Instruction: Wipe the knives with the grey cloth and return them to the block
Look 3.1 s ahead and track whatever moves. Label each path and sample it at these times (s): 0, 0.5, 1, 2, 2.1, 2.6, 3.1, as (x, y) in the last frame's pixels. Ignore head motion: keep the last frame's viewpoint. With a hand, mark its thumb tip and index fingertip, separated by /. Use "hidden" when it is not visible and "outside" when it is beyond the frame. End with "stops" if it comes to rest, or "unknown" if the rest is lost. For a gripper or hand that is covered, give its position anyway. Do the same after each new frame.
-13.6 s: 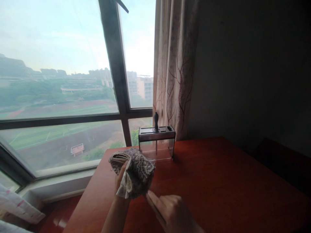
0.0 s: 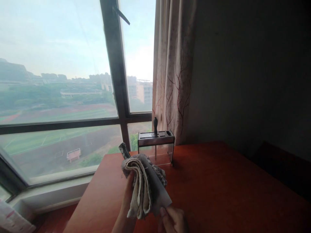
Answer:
grey patterned cloth: (141, 184) (152, 190) (142, 185) (159, 192) (157, 191) (154, 188) (155, 189)
black-handled cleaver: (154, 181) (155, 166) (151, 174) (156, 122) (150, 115) (146, 118) (145, 118)
left hand: (138, 172)/(146, 170) (149, 176)/(149, 174) (140, 173)/(142, 171) (158, 179)/(156, 177) (154, 176)/(154, 176) (148, 174)/(151, 175) (148, 173)/(150, 174)

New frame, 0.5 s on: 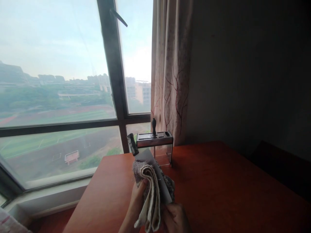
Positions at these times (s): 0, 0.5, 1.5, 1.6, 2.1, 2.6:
grey patterned cloth: (151, 191) (140, 186) (158, 193) (156, 192) (153, 190) (154, 190)
black-handled cleaver: (154, 167) (150, 175) (154, 123) (148, 116) (144, 119) (143, 119)
left hand: (147, 177)/(148, 176) (138, 174)/(141, 173) (157, 180)/(155, 178) (153, 177)/(153, 177) (147, 175)/(150, 176) (147, 175)/(149, 175)
right hand: (161, 203)/(160, 227) (170, 214)/(171, 231) (146, 94)/(147, 81) (140, 89)/(139, 75) (132, 95)/(132, 84) (130, 96)/(131, 85)

